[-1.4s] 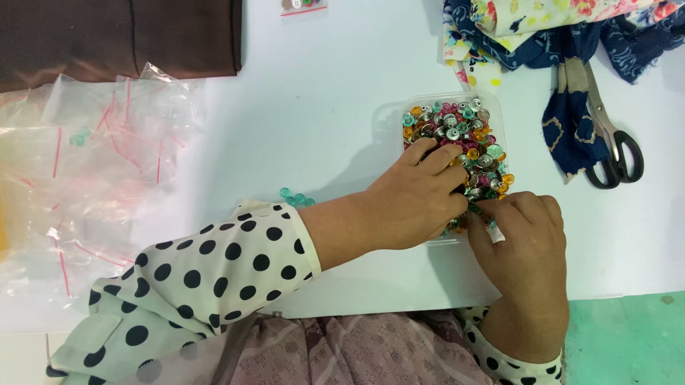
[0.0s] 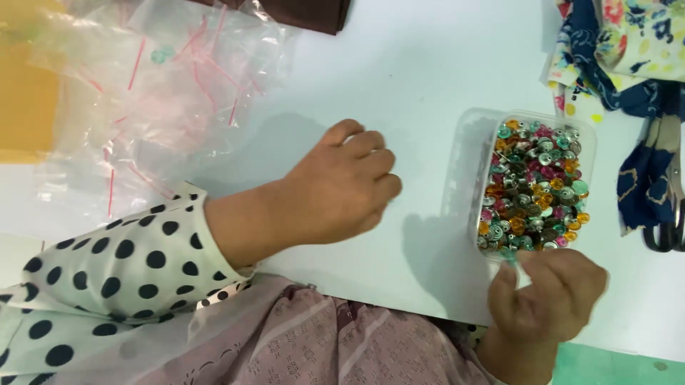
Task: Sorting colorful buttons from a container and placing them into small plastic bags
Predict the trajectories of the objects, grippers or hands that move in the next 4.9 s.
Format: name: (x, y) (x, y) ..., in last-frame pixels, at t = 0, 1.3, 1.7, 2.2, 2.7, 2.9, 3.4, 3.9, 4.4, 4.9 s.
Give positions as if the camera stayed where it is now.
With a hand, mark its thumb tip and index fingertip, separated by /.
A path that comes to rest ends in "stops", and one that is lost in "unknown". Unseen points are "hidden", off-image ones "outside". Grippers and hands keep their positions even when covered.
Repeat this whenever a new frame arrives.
translucent teal button: hidden hidden hidden (556, 251) (554, 250) (553, 250) (459, 215) (360, 177) hidden hidden
translucent teal button: hidden hidden hidden hidden hidden hidden (367, 168) (339, 158) (343, 166) hidden
left hand: (380, 187)/(377, 187) (486, 265)/(473, 251) (509, 245)/(509, 229) (526, 235)/(531, 240) (542, 235)/(532, 241) (548, 232)/(537, 243) (367, 176)/(374, 165) (339, 163)/(339, 151) (344, 178)/(348, 157) (464, 156)/(475, 144)
right hand: (512, 264)/(523, 262) (580, 281)/(538, 253) (600, 264)/(568, 229) (555, 261)/(572, 246) (556, 255)/(564, 252) (555, 256)/(565, 253) (404, 225)/(413, 222) (363, 179)/(363, 176) (365, 189)/(364, 178) (638, 151)/(624, 136)

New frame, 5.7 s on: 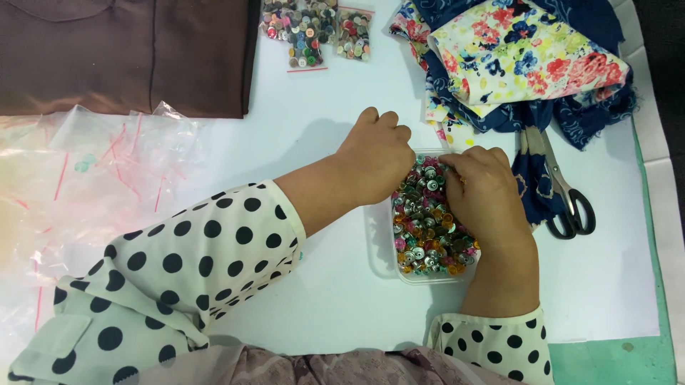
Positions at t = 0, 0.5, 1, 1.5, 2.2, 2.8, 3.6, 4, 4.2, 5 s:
translucent teal button: hidden (451, 172) (291, 222) (292, 227) hidden hidden hidden hidden hidden hidden
left hand: (391, 164)/(391, 167) (366, 191)/(363, 189) (262, 217)/(260, 211) (264, 245)/(267, 226) (327, 250)/(338, 221) (397, 211)/(392, 200) (397, 211)/(386, 203) (397, 211)/(388, 203) (399, 205)/(393, 204) (272, 217)/(275, 217)
right hand: (448, 169)/(441, 160) (450, 177)/(450, 169) (293, 224)/(288, 215) (297, 226)/(291, 219) (477, 200)/(464, 182) (453, 218)/(440, 201) (423, 187)/(417, 180) (423, 193)/(420, 179) (422, 196)/(421, 180) (396, 216)/(399, 209)

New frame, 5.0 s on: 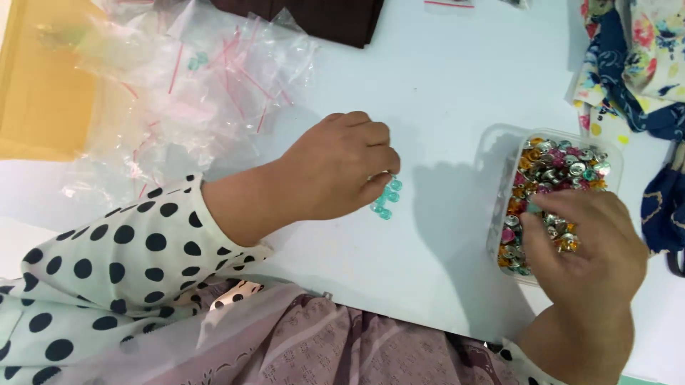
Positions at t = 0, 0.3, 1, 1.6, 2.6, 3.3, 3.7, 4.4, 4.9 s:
translucent teal button: (533, 207) (387, 181) hidden hidden hidden hidden hidden hidden hidden
left hand: (385, 171)/(388, 172) (352, 160)/(350, 157) (349, 206)/(376, 155) (358, 205)/(389, 155) (374, 207)/(400, 149) (365, 203)/(396, 153) (365, 205)/(397, 150) (364, 205)/(398, 150) (374, 203)/(401, 145)
right hand: (529, 207)/(539, 200) (396, 179)/(391, 170) (370, 219)/(382, 160) (378, 211)/(391, 157) (390, 208)/(404, 151) (392, 206)/(400, 157) (392, 204)/(401, 155) (393, 205)/(400, 156) (392, 204)/(403, 152)

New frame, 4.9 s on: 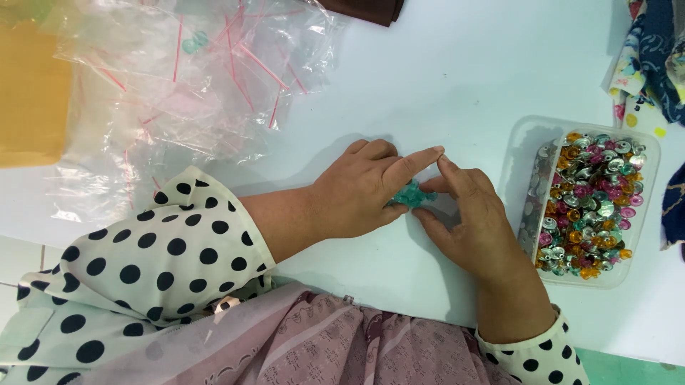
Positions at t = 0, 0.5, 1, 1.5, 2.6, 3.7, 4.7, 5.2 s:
cluster of teal buttons: (411, 196) (411, 193) (401, 194) (394, 193) (403, 195) (403, 195) (402, 196) (415, 196)
left hand: (399, 207)/(435, 148) (391, 207)/(430, 146) (369, 211)/(415, 148) (359, 208)/(379, 172) (520, 249)/(563, 239) (382, 212)/(392, 175) (369, 205)/(382, 177) (383, 218)/(398, 196)
right hand: (420, 208)/(439, 156) (412, 206)/(435, 151) (413, 210)/(425, 168) (383, 211)/(388, 197) (581, 245)/(581, 245) (451, 187)/(428, 176) (421, 207)/(420, 179) (412, 206)/(420, 184)

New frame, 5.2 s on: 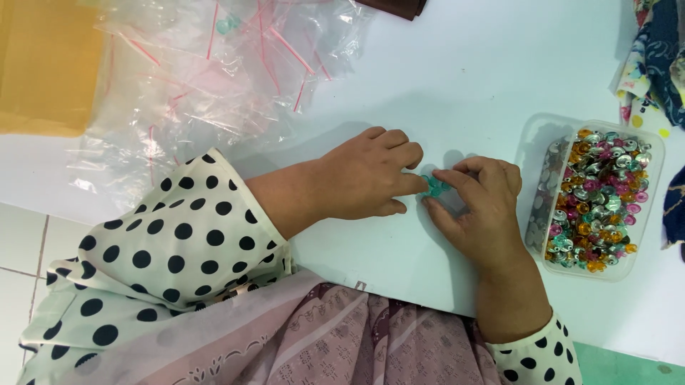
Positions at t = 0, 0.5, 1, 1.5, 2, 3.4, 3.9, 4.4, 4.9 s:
small clear zip bag with red seal: hidden hidden (139, 189) (139, 195) (145, 193) (181, 58) (435, 108) (432, 119) (430, 123)
cluster of teal buttons: (431, 185) (412, 184) stops
left hand: (398, 206)/(414, 185) (379, 237)/(392, 220) (329, 332)/(334, 314) (114, 239)/(82, 222) (93, 217)/(106, 214) (125, 41)/(122, 49) (454, 117)/(423, 131) (444, 166)/(448, 84) (425, 125)/(424, 125)
right hand: (427, 196)/(436, 174) (416, 203)/(431, 174) (321, 214)/(318, 204) (138, 238)/(117, 213) (141, 210)/(142, 217) (350, 138)/(344, 132) (467, 149)/(453, 138) (444, 137)/(449, 131) (440, 132)/(444, 127)

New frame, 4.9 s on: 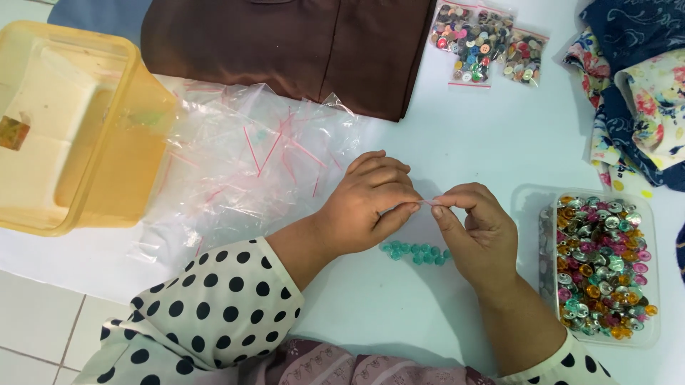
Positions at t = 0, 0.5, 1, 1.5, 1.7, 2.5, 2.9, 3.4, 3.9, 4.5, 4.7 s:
small clear zip bag with red seal: (425, 200) (427, 215) (429, 203) (429, 209) (432, 207) (418, 232) (419, 233) (430, 215) (428, 221) (435, 226) (440, 225)
left hand: (418, 202)/(417, 203) (423, 213)/(417, 220) (416, 206)/(420, 209) (430, 234)/(440, 195) (432, 241)/(445, 199) (430, 240)/(446, 215) (434, 245)/(441, 216) (429, 237)/(421, 234) (419, 226)/(418, 234) (413, 235)/(411, 242) (427, 247)/(426, 233)
right hand: (433, 207)/(435, 203) (427, 223)/(435, 224) (444, 215)/(443, 207) (434, 223)/(434, 220) (427, 226)/(434, 225) (423, 238)/(435, 244) (428, 242)/(431, 249) (439, 229)/(445, 227) (433, 227)/(437, 231) (454, 218)/(458, 228) (452, 221)/(461, 230)

